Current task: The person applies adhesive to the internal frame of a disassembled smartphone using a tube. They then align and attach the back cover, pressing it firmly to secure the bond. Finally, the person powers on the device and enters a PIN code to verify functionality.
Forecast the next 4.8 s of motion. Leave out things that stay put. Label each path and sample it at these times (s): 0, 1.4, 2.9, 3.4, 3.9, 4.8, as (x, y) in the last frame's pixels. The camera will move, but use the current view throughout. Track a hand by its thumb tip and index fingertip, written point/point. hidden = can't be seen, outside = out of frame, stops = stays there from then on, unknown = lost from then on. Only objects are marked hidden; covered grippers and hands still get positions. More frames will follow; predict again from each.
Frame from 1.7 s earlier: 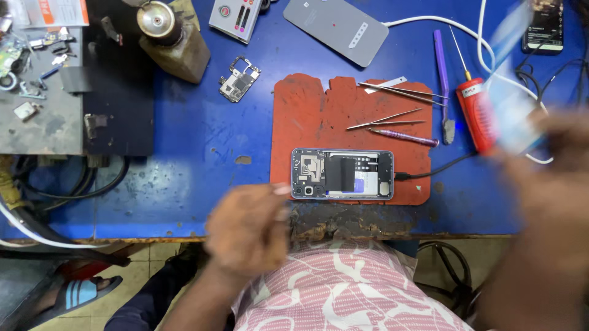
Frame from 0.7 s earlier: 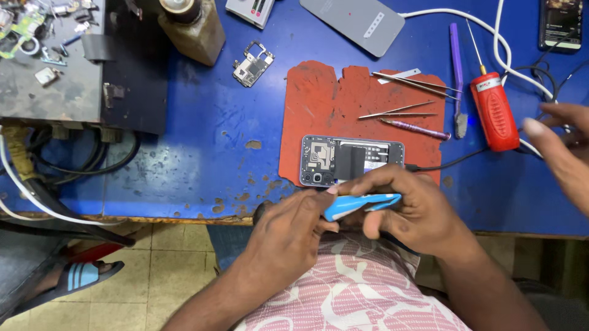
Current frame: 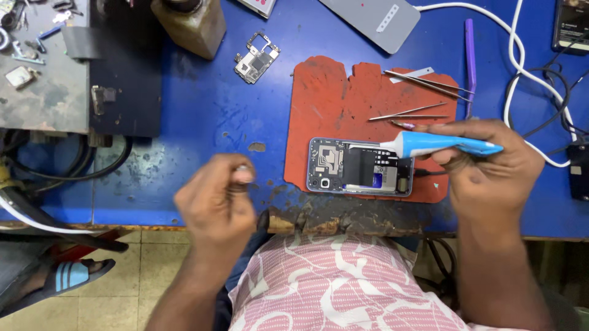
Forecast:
blue adhesive tube: (440, 144) (355, 147) (404, 151) (423, 153) (448, 156) (448, 187)
small white tube cap: (242, 174) (267, 178) (267, 175) stops
left hand: (248, 175)/(260, 167) (285, 175)/(274, 169) (286, 172)/(274, 166) stops
right hand: (423, 146)/(427, 136) (372, 145)/(357, 133) (421, 146)/(415, 142) (445, 151)/(433, 142) (469, 152)/(461, 148) (466, 183)/(456, 172)

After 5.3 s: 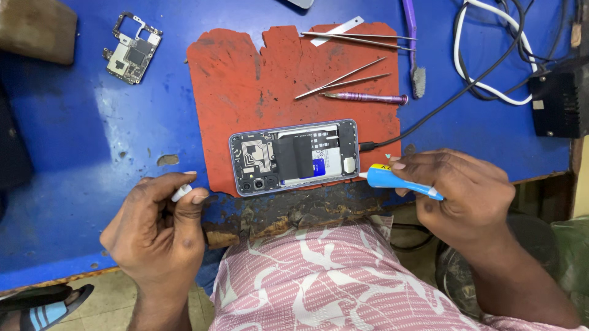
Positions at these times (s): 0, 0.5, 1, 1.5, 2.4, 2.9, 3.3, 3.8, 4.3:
blue adhesive tube: (398, 181) (380, 185) (361, 187) (342, 191) (304, 200) (288, 205) (281, 202) (282, 186) (275, 171)
small white tube cap: (181, 193) (181, 195) (180, 197) (179, 201) (179, 209) (177, 211) (171, 212) (177, 213) (182, 213)
left hand: (203, 182)/(183, 178) (202, 184)/(184, 180) (203, 188)/(184, 183) (202, 191)/(183, 186) (201, 200)/(183, 194) (198, 202)/(180, 186) (197, 206)/(165, 180) (196, 211)/(172, 204) (200, 208)/(179, 204)
right hand: (414, 168)/(403, 169) (398, 169)/(384, 168) (382, 172)/(364, 170) (363, 178)/(343, 172) (311, 187)/(298, 184) (299, 195)/(281, 190) (301, 191)/(273, 185) (304, 169)/(278, 168) (292, 148)/(268, 152)

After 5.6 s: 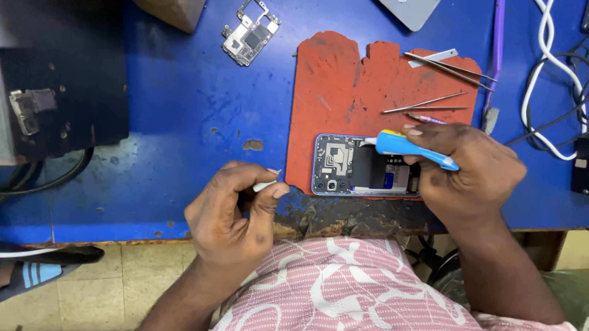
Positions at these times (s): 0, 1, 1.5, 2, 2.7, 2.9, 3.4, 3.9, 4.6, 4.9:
blue adhesive tube: (409, 149) (401, 162) (401, 164) (423, 175) (231, 163) (196, 113) (174, 176) stops
small white tube cap: (264, 185) (350, 180) (348, 179) (340, 178) (264, 113) (239, 82) (238, 79) stops
grey phone back cover: (410, 11) (410, 11) (410, 11) (410, 11) (410, 11) outside (356, 146) (340, 154) (337, 171) (337, 184)
left hand: (284, 181)/(266, 175) (344, 189)/(335, 179) (343, 187)/(336, 179) (348, 188)/(338, 178) (273, 173)/(235, 98) (242, 128)/(203, 61) (305, 147)/(260, 112) (226, 134)/(227, 131) (191, 130)/(178, 144) (247, 166)/(244, 163)
right hand: (431, 138)/(425, 136) (407, 169)/(399, 134) (405, 169)/(399, 133) (414, 178)/(428, 147) (420, 24)/outside outside (398, 172)/(384, 141) (377, 190)/(365, 166) (365, 201)/(358, 174) (359, 204)/(355, 178)

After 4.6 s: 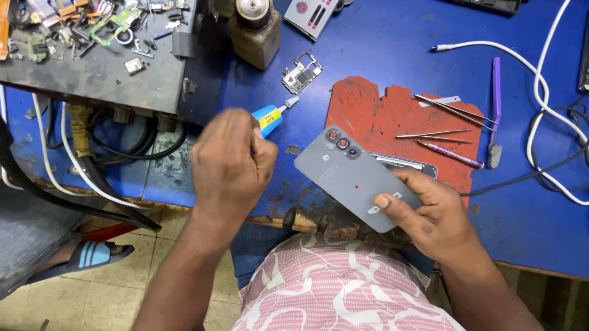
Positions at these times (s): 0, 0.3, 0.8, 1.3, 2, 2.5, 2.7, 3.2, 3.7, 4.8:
grey phone back cover: (357, 179) (354, 177) (349, 181) (353, 175) (354, 173) (346, 172) (339, 165) (353, 177) (357, 179) (351, 174)
left hand: (263, 126)/(255, 131) (298, 143)/(298, 137) (298, 149)/(298, 144) (287, 144)/(286, 143) (263, 131)/(260, 143) (336, 179)/(338, 188) (326, 173)/(331, 182) (344, 190)/(341, 188) (350, 193)/(344, 191) (344, 185)/(337, 187)
right hand: (378, 199)/(374, 180) (374, 201)/(371, 183) (365, 206)/(367, 187) (375, 200)/(370, 182) (376, 198)/(371, 181) (375, 177)/(370, 177) (394, 156)/(377, 167) (377, 165)/(370, 161) (379, 167)/(374, 164) (375, 171)/(369, 161)

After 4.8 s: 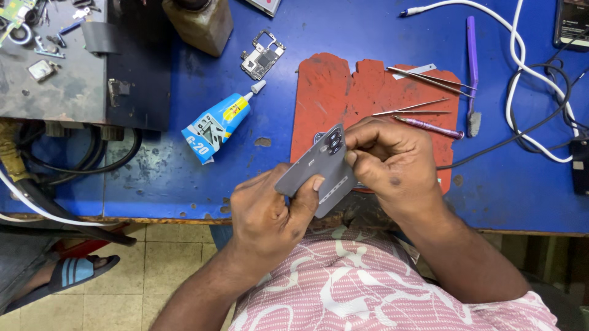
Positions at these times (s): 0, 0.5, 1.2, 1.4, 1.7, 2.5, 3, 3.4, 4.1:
grey phone back cover: (318, 170) (318, 167) (304, 127) (306, 130) (304, 127) (278, 117) (265, 157) (273, 174) (267, 162)
left hand: (318, 176)/(311, 179) (318, 173)/(311, 172) (303, 137)/(303, 137) (309, 140)/(307, 141) (302, 137)/(302, 139) (322, 158)/(329, 166) (328, 166)/(334, 164) (333, 174)/(339, 167) (327, 165)/(335, 159)
right hand: (352, 156)/(344, 146) (363, 153)/(348, 141) (361, 136)/(356, 123) (359, 138)/(359, 129) (379, 125)/(379, 123) (353, 170)/(347, 162) (358, 166)/(350, 160) (360, 159)/(360, 157) (376, 138)/(369, 134)

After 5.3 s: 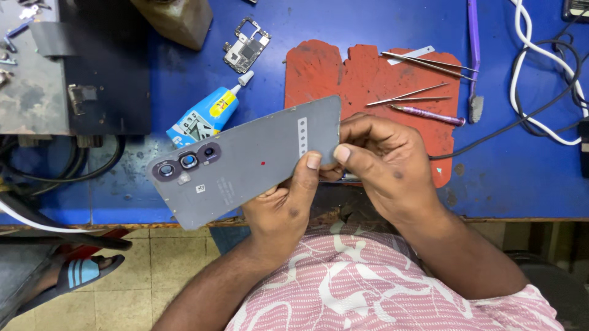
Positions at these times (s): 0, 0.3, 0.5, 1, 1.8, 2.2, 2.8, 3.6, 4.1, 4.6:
grey phone back cover: (247, 162) (254, 169) (251, 161) (253, 168) (254, 168) (265, 181) (259, 167) (265, 181) (261, 175) (270, 186)
left hand: (314, 158)/(321, 150) (322, 166)/(335, 160) (317, 161)/(331, 155) (321, 163)/(330, 154) (322, 163)/(333, 159) (331, 173)/(342, 167) (323, 170)/(337, 160) (329, 174)/(341, 165) (324, 172)/(335, 161) (335, 179)/(346, 171)
right hand: (347, 146)/(337, 139) (349, 133)/(344, 150) (361, 128)/(342, 143) (348, 152)/(343, 146) (350, 151)/(347, 147) (358, 146)/(361, 155) (375, 136)/(353, 146) (362, 144)/(361, 153) (355, 146)/(354, 144) (364, 142)/(365, 153)

